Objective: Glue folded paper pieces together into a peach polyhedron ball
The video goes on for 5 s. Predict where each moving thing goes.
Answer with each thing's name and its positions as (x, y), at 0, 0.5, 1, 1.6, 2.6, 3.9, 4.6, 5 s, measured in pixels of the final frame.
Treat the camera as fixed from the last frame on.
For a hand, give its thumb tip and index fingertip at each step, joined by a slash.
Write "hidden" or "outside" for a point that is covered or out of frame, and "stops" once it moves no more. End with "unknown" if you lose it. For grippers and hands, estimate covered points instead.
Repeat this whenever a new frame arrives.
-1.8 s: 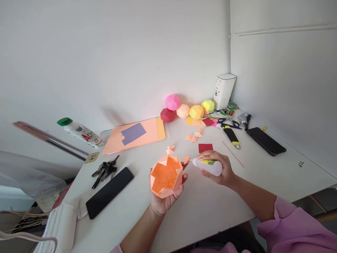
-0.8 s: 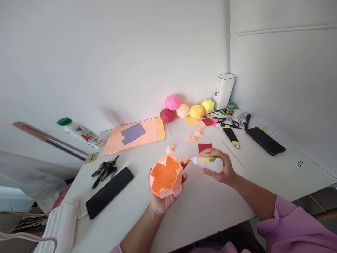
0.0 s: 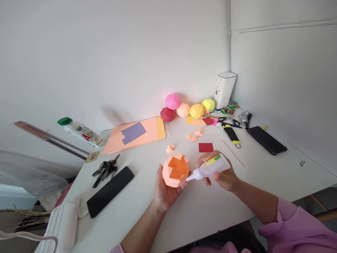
peach paper polyhedron ball, unfinished: (175, 170) (181, 174) (182, 177) (183, 177) (183, 178) (166, 190) (170, 170) (169, 168)
small glue bottle with yellow label: (212, 167) (206, 167) (206, 173) (206, 175) (207, 178) (213, 153) (210, 156) (207, 153)
small folded peach paper piece: (187, 162) hidden hidden hidden hidden (187, 174) (184, 162) (181, 161)
left hand: (164, 163)/(179, 159) (167, 164)/(185, 162) (169, 165)/(188, 164) (170, 165)/(189, 164) (170, 166)/(190, 165) (153, 171)/(184, 173) (158, 163)/(174, 159) (157, 163)/(171, 157)
right hand: (216, 176)/(207, 162) (209, 176)/(202, 163) (207, 186)/(202, 167) (206, 192)/(202, 171) (205, 195)/(202, 172) (220, 143)/(209, 149) (218, 145)/(207, 152) (215, 145)/(206, 146)

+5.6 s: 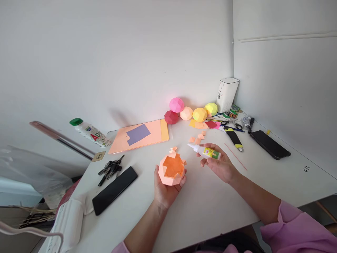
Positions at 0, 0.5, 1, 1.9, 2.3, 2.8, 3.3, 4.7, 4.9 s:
peach paper polyhedron ball, unfinished: (172, 169) (181, 184) (186, 190) (186, 185) (179, 182) (180, 174) stops
small folded peach paper piece: (184, 163) (194, 168) (199, 172) (199, 171) (196, 171) (201, 161) (193, 180) (191, 178) (190, 178)
left hand: (161, 164)/(175, 160) (166, 170)/(187, 169) (172, 175)/(195, 178) (174, 170)/(192, 173) (167, 166)/(187, 168) (168, 164)/(184, 163) (173, 165)/(191, 165) (170, 166)/(187, 165) (170, 166)/(186, 164)
right hand: (206, 159)/(205, 147) (206, 161)/(199, 159) (195, 163)/(201, 173) (193, 169)/(199, 173) (193, 166)/(199, 174) (203, 159)/(205, 164) (194, 184)/(198, 183) (192, 178)/(199, 181) (191, 178)/(199, 181)

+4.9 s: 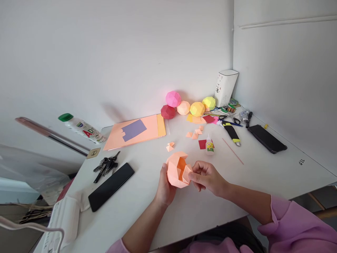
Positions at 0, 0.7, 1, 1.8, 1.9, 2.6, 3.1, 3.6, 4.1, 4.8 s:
peach paper polyhedron ball, unfinished: (178, 170) (179, 171) (180, 172) (182, 174) (182, 174) (182, 174) (183, 176) (185, 178) stops
small folded peach paper piece: (187, 174) (186, 176) (186, 178) (188, 182) (188, 182) (188, 183) (188, 183) (189, 183) (192, 182) (192, 182)
right hand: (188, 174)/(196, 176) (186, 179)/(191, 177) (187, 175)/(185, 171) (186, 180)/(190, 175) (186, 179)/(189, 175) (186, 178)/(190, 176) (186, 179)/(190, 174) (187, 179)/(189, 176) (188, 177)/(191, 173) (188, 176)/(192, 175)

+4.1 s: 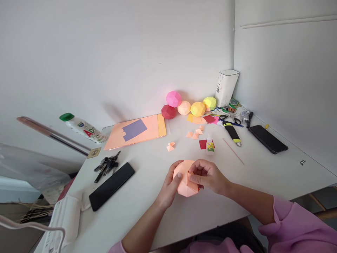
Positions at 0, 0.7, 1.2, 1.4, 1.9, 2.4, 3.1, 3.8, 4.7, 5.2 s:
small folded peach paper piece: (192, 182) (193, 182) (193, 181) (193, 181) (194, 177) stops
left hand: (181, 170)/(183, 163) (184, 172)/(182, 163) (185, 173)/(182, 163) (183, 173)/(183, 165) (194, 184)/(185, 161) (185, 176)/(182, 160) (190, 180)/(183, 161) stops
right hand: (189, 177)/(192, 174) (188, 176)/(193, 175) (189, 175)/(193, 174) (189, 176)/(193, 175) (191, 168)/(193, 169) stops

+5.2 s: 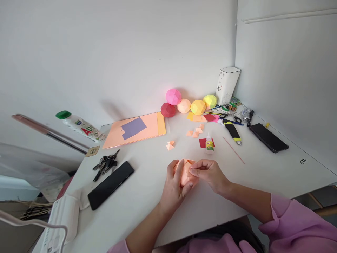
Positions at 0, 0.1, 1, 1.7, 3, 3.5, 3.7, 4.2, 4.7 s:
peach paper polyhedron ball, unfinished: (187, 174) (187, 174) (188, 174) (188, 173) (188, 171) (187, 171) (185, 169) (183, 170) (177, 162)
left hand: (190, 180)/(183, 160) (190, 180)/(184, 160) (193, 183)/(186, 161) (194, 184)/(186, 161) (194, 181)/(181, 159) (194, 182)/(182, 161) (195, 185)/(175, 157) (171, 160)/(191, 160) (167, 160)/(173, 150)
right hand: (190, 169)/(191, 169) (190, 169)/(192, 170) (189, 172)/(193, 170) (189, 170)/(192, 171) (191, 165)/(190, 163) (192, 180)/(194, 180) (191, 180)/(195, 181) (189, 181)/(192, 185) (193, 171)/(190, 160)

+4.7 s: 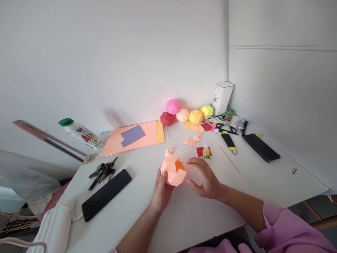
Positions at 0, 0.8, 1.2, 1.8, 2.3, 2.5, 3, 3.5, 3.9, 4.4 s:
peach paper polyhedron ball, unfinished: (174, 170) (167, 166) (169, 166) (166, 165) (165, 165) (168, 165) (174, 171) (172, 174) (171, 173) (172, 176)
small folded peach paper piece: (193, 143) (193, 143) (193, 143) (193, 143) (193, 151) (194, 154) (195, 164) (191, 172) stops
left hand: (164, 168)/(171, 158) (155, 164)/(166, 156) (156, 163)/(168, 156) (155, 160)/(168, 156) (154, 159)/(168, 155) (156, 159)/(170, 155) (161, 162)/(177, 158) (158, 165)/(177, 163) (158, 165)/(177, 164) (160, 165)/(179, 165)
right hand: (190, 179)/(187, 168) (188, 178)/(200, 180) (187, 178)/(198, 179) (187, 177)/(196, 179) (190, 151)/(186, 142) (184, 146)/(187, 142) (191, 164)/(193, 164) (188, 175)/(189, 174) (189, 179)/(183, 173) (212, 152)/(202, 149)

